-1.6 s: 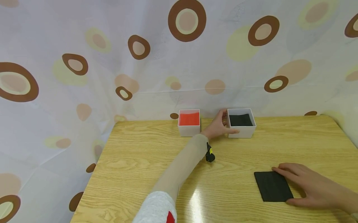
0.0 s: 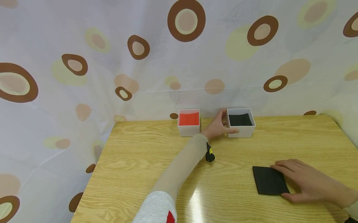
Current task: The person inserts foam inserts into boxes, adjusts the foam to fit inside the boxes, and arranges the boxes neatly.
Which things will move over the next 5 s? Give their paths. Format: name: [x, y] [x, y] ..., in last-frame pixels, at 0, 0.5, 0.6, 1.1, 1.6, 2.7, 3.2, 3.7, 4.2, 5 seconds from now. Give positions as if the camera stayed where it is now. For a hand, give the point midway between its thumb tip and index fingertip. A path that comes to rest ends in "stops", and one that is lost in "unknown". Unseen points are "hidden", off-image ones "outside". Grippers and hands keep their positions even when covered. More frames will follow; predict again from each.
black square foam sheet: [270, 180] [269, 165] [268, 160] [258, 134] [249, 120] [241, 117] stops
right hand: [275, 178] [274, 166] [273, 161] [268, 135] [257, 123] [247, 119] [247, 121] [246, 120] [251, 125] [251, 129]

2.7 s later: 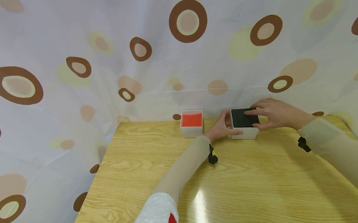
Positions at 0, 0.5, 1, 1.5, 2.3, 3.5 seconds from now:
right hand: [251, 120] [250, 122] [249, 121] [255, 126] [254, 130] [245, 131]

